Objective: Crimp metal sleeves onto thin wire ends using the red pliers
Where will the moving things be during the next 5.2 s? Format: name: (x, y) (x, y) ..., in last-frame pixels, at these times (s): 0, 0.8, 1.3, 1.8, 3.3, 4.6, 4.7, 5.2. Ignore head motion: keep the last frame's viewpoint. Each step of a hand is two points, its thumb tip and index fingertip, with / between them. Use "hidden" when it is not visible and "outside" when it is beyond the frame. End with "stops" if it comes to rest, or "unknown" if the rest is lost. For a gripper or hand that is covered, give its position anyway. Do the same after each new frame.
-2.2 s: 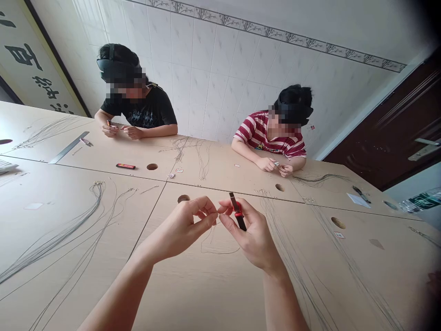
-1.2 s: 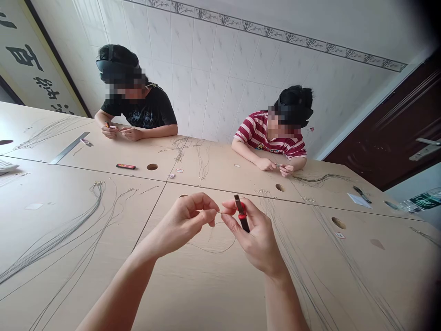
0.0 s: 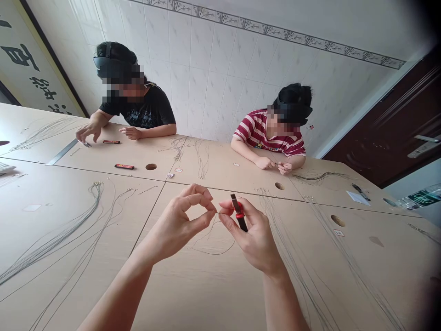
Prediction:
thin wire strand: (215, 243) (215, 242) (215, 243) (214, 242) (213, 243) (208, 220) (204, 220) (200, 216)
left hand: (211, 211)/(215, 217) (211, 213)/(215, 219) (210, 214)/(212, 219) (209, 214)/(213, 220) (212, 212)/(213, 219) (87, 213)/(148, 249) (44, 192)/(88, 207) (72, 175)/(93, 155)
right hand: (222, 214)/(221, 208) (222, 214)/(221, 210) (223, 213)/(222, 210) (220, 215)/(224, 225) (220, 214)/(227, 224) (228, 201)/(229, 210) (227, 202)/(227, 211) (218, 216)/(218, 227)

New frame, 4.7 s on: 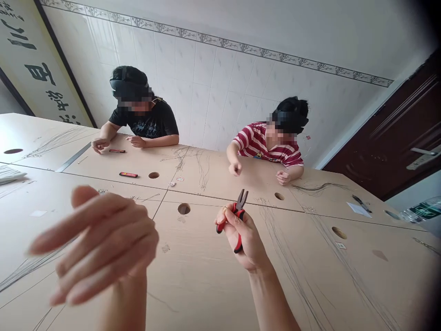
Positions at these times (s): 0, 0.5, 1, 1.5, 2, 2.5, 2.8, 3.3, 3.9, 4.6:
red and black pliers: (236, 213) (232, 225) (256, 207) (251, 211) (238, 213) (231, 215) (230, 221) (234, 224) (225, 228) (248, 215)
thin wire strand: (205, 225) (201, 223) (228, 221) (221, 250) (216, 251) (203, 214) (210, 212) (203, 225) (200, 223) (228, 207)
left hand: (74, 196)/(110, 209) (87, 182)/(108, 164) (224, 203)/(231, 226) (248, 245)/(244, 293) (233, 255)/(227, 287) (164, 179)/(178, 168) (200, 182)/(214, 188) (180, 182)/(195, 174) (165, 174)/(184, 165) (225, 200)/(224, 226)
right hand: (226, 210)/(227, 219) (218, 223)/(218, 233) (247, 198)/(246, 205) (249, 201)/(252, 199) (235, 205)/(241, 203) (223, 208)/(221, 213) (217, 213)/(217, 219) (222, 217)/(218, 224) (210, 224)/(208, 235) (234, 209)/(232, 214)

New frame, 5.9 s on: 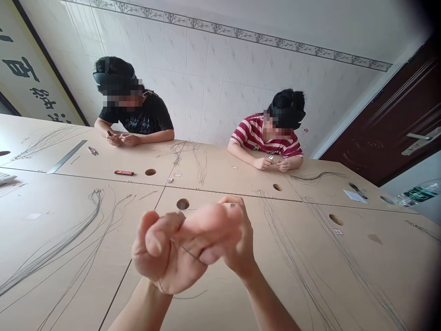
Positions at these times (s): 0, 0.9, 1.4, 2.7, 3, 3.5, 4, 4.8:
thin wire strand: (189, 257) (213, 210) (201, 210) (218, 212) (217, 213) (215, 210) (214, 208) (219, 208)
left hand: (155, 203)/(160, 244) (201, 187)/(214, 179) (172, 179)/(185, 162) (214, 207)/(218, 219) (215, 206)/(217, 218) (211, 203)/(216, 213) (210, 201)/(216, 206) (218, 205)/(222, 211)

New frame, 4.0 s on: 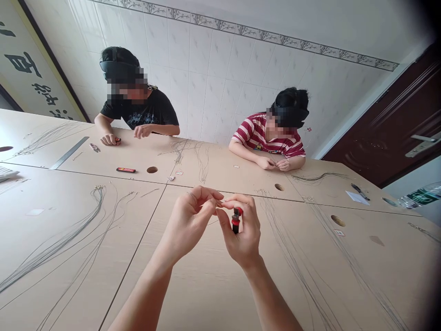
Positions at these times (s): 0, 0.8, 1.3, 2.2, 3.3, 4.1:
red and black pliers: (236, 220) (236, 218) (247, 206) (228, 207) (230, 206) (237, 203)
thin wire strand: (217, 207) (223, 207) (220, 197) (220, 195) (222, 194) (217, 189)
left hand: (214, 200)/(220, 205) (221, 204)/(225, 210) (213, 196)/(219, 200) (220, 194)/(223, 198) (222, 195)/(226, 200) (203, 188)/(210, 178)
right hand: (222, 211)/(223, 209) (226, 209)/(224, 212) (239, 203)/(236, 199) (229, 214)/(225, 213) (229, 210)/(225, 210) (234, 208)/(227, 204)

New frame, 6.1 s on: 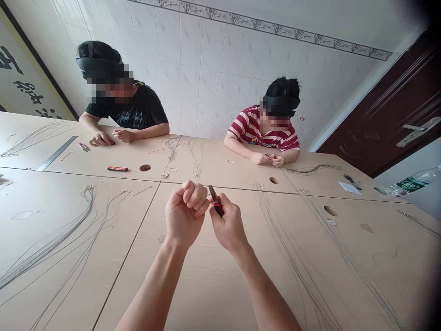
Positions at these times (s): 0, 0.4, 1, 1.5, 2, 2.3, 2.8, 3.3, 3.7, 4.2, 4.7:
red and black pliers: (216, 201) (217, 201) (217, 201) (218, 199) (219, 199) (223, 198) (220, 201) (233, 199) (234, 200) (231, 203) (228, 206)
thin wire strand: (207, 188) (208, 187) (207, 188) (208, 187) (203, 186) (207, 186) (210, 191) (215, 198) stops
left hand: (193, 183)/(184, 204) (193, 184)/(182, 203) (191, 184)/(181, 202) (191, 184)/(182, 202) (184, 188)/(188, 177) (195, 185)/(199, 187) (211, 192)/(211, 199) (215, 194)/(214, 202) (212, 197)/(212, 202) stops
right hand: (213, 209)/(209, 208) (215, 209)/(211, 207) (215, 209)/(212, 208) (216, 207)/(213, 206) (216, 205)/(213, 206) (220, 205)/(217, 206) (215, 205)/(213, 205) (218, 197)/(221, 207) (218, 199)/(221, 207) (217, 200)/(219, 207) (216, 202)/(218, 207)

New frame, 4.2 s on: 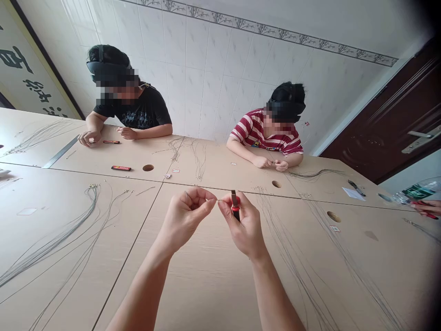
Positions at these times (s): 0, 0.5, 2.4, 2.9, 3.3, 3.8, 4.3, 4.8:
red and black pliers: (235, 206) (232, 209) (251, 197) (241, 202) (240, 203) (225, 227) (264, 202) (244, 199)
thin wire strand: (217, 200) (217, 201) (216, 231) (219, 219) (213, 217) (194, 227) (232, 215) (222, 219)
right hand: (221, 202)/(223, 209) (221, 205)/(222, 209) (241, 189)/(241, 195) (230, 197)/(229, 205) (228, 195)/(228, 205) (205, 228)/(213, 238) (250, 196)/(248, 204) (234, 193)/(233, 203)

